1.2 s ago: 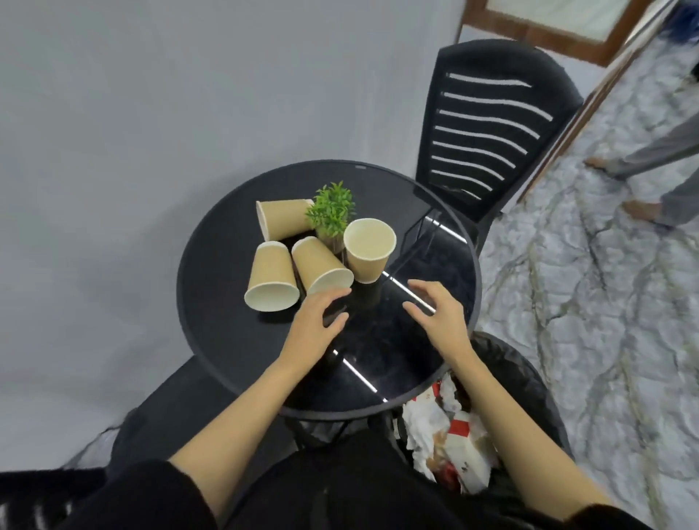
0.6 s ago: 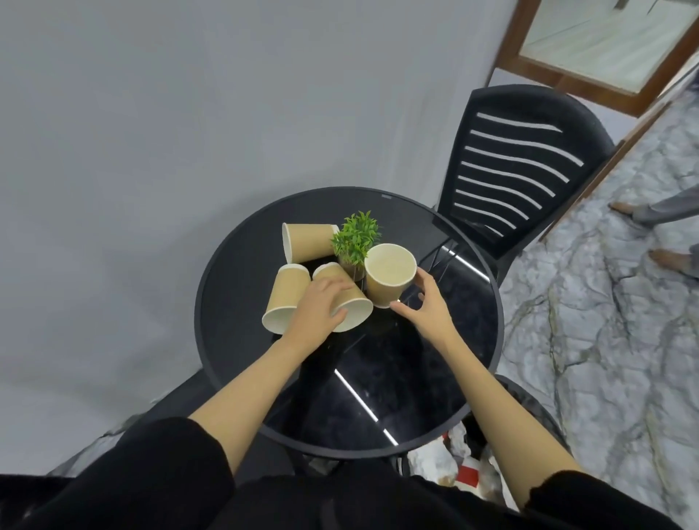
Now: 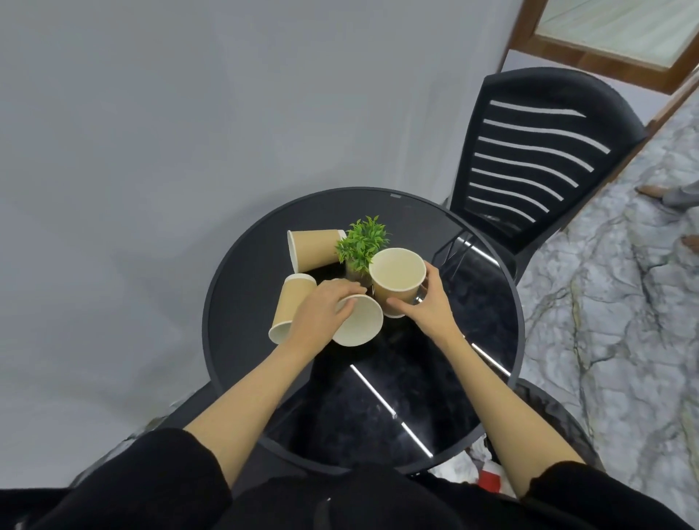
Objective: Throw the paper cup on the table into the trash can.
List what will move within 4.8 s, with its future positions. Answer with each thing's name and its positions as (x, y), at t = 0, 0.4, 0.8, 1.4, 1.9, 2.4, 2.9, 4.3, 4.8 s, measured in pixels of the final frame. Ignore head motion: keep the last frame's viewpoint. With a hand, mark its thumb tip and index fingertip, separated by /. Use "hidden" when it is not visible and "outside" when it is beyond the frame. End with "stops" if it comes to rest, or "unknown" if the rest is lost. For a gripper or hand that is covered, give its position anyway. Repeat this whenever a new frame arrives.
brown paper cup: (396, 281) (494, 316) (670, 460) outside stops
brown paper cup: (354, 315) (423, 341) (554, 427) (438, 468) stops
brown paper cup: (292, 307) (292, 307) (292, 307) (292, 307) (292, 307) (296, 310) (267, 310) (302, 309) (500, 401)
brown paper cup: (315, 249) (315, 249) (315, 249) (315, 249) (315, 249) (315, 249) (307, 249) (333, 229) (618, 394)
left hand: (354, 298)/(365, 289) (429, 318)/(444, 315) (589, 420)/(612, 422) (461, 363)/(474, 348) (285, 332)/(293, 310) (276, 321)/(288, 301) (235, 314)/(247, 300) (295, 282)/(306, 277) (512, 373)/(526, 373)
right hand: (388, 303)/(412, 262) (474, 335)/(517, 301) (618, 466)/outside (511, 390)/(553, 355) (335, 319)/(348, 277) (303, 294)/(311, 257) (287, 266)/(290, 227) (317, 248)/(351, 196) (575, 398)/(660, 365)

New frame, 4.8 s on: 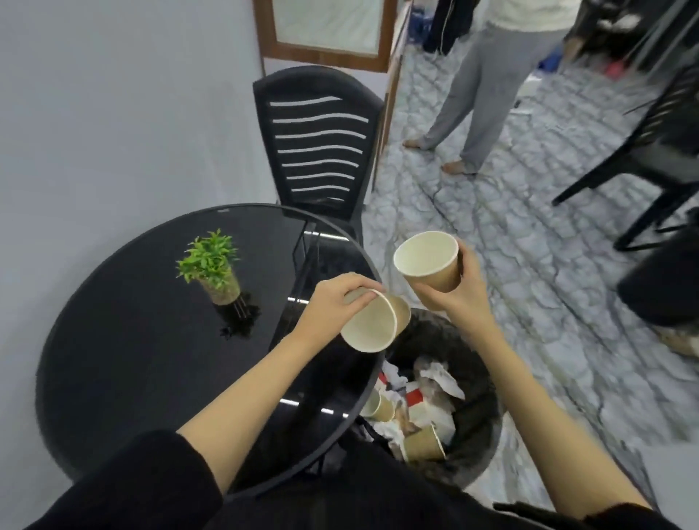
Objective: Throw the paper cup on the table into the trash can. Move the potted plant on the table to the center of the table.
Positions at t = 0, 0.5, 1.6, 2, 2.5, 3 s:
brown paper cup: (376, 319) (404, 417) hidden hidden hidden hidden
brown paper cup: (430, 268) (445, 394) hidden hidden hidden hidden
small green potted plant: (213, 269) (213, 269) (213, 269) (208, 268) (223, 276) (223, 285)
left hand: (373, 295)/(382, 290) (409, 317)/(418, 312) (190, 391)/(175, 367) (185, 384)/(172, 370) (186, 387)/(174, 369) (179, 383)/(166, 364)
right hand: (413, 286)/(442, 240) (440, 306)/(461, 270) (239, 310)/(240, 278) (218, 299)/(221, 271) (225, 308)/(228, 283) (233, 319)/(235, 285)

